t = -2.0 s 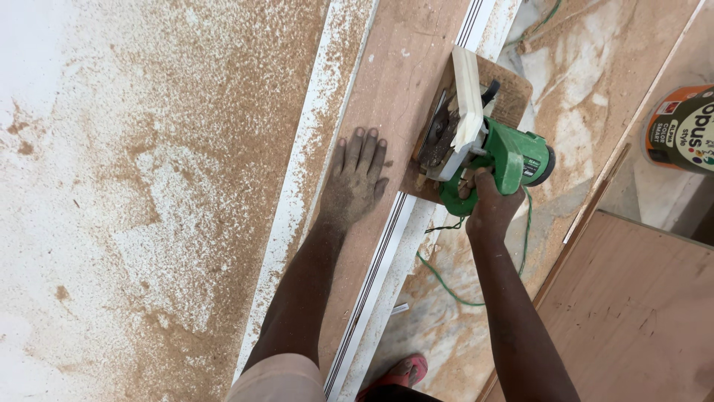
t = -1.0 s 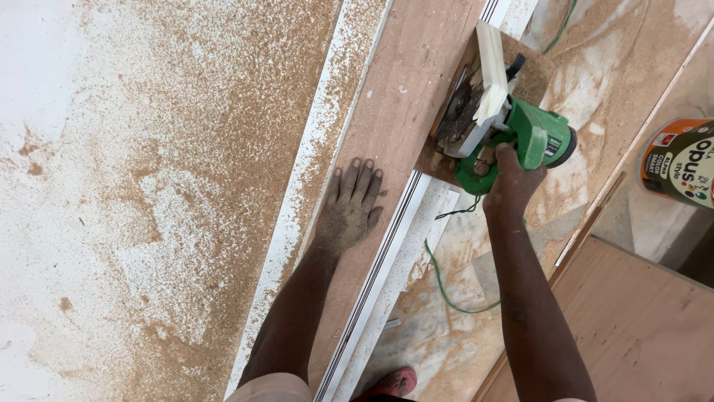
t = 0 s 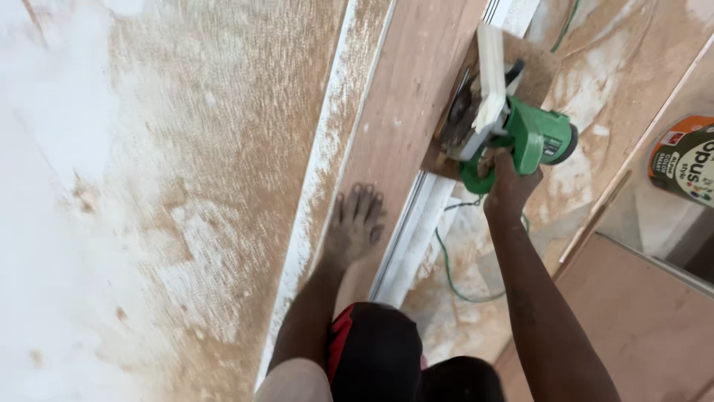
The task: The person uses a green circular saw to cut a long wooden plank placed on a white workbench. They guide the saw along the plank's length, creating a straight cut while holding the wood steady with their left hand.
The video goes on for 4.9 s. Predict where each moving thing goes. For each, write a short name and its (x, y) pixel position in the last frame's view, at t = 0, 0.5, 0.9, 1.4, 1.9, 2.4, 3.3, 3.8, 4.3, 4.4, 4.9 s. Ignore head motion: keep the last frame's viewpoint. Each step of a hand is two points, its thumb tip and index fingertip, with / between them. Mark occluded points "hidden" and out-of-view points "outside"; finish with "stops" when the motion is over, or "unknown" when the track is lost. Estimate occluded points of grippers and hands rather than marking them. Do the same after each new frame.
green circular saw: (502, 115) (513, 103) (525, 77) (545, 37) outside outside outside outside outside outside outside
left hand: (384, 224)/(378, 192) (382, 225)/(381, 190) (426, 120)/(420, 79) (426, 122)/(420, 80) (426, 120)/(419, 79) (433, 114)/(426, 74) outside outside outside outside outside
right hand: (501, 149)/(503, 149) (510, 140)/(510, 138) (523, 112)/(523, 112) (543, 71)/(546, 73) (565, 27)/(567, 23) outside outside outside outside outside outside

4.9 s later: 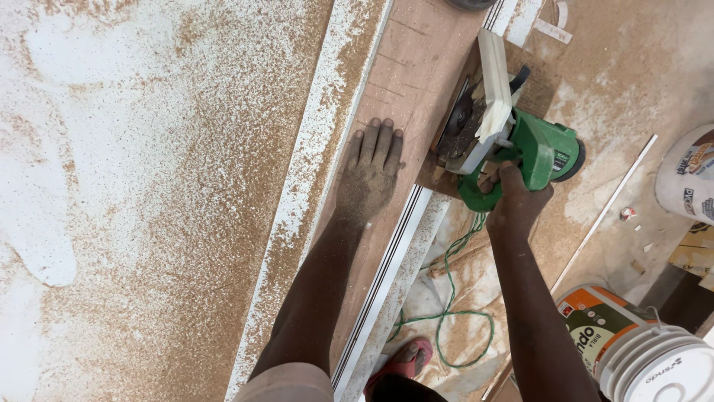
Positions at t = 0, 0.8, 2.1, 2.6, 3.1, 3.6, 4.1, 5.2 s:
green circular saw: (501, 127) (528, 73) (564, 15) outside outside outside outside outside
left hand: (402, 165)/(397, 131) (405, 166)/(398, 131) (405, 173)/(397, 139) (402, 168)/(396, 136) (450, 46)/(454, 13) outside outside outside
right hand: (506, 163)/(511, 157) (533, 110)/(539, 104) (561, 53)/(561, 46) (575, 19)/(576, 15) outside outside outside outside

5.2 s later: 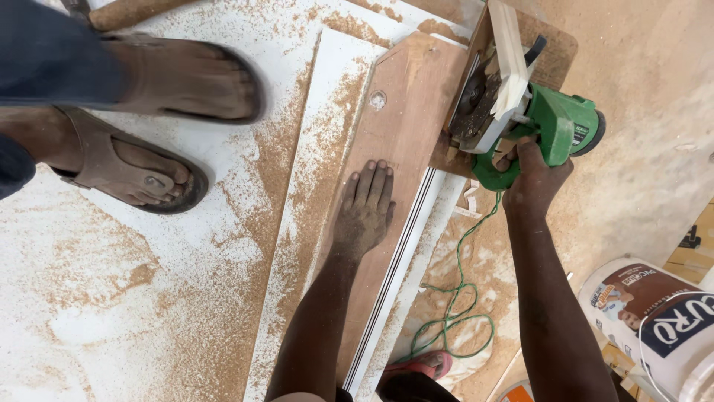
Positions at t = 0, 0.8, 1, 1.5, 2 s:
green circular saw: (517, 105) (536, 67) (550, 55) (618, 156) (525, 253)
right hand: (524, 140)/(525, 135) (547, 97)/(550, 90) (570, 76)/(568, 65) (679, 189)/(667, 189) (565, 285)/(564, 282)

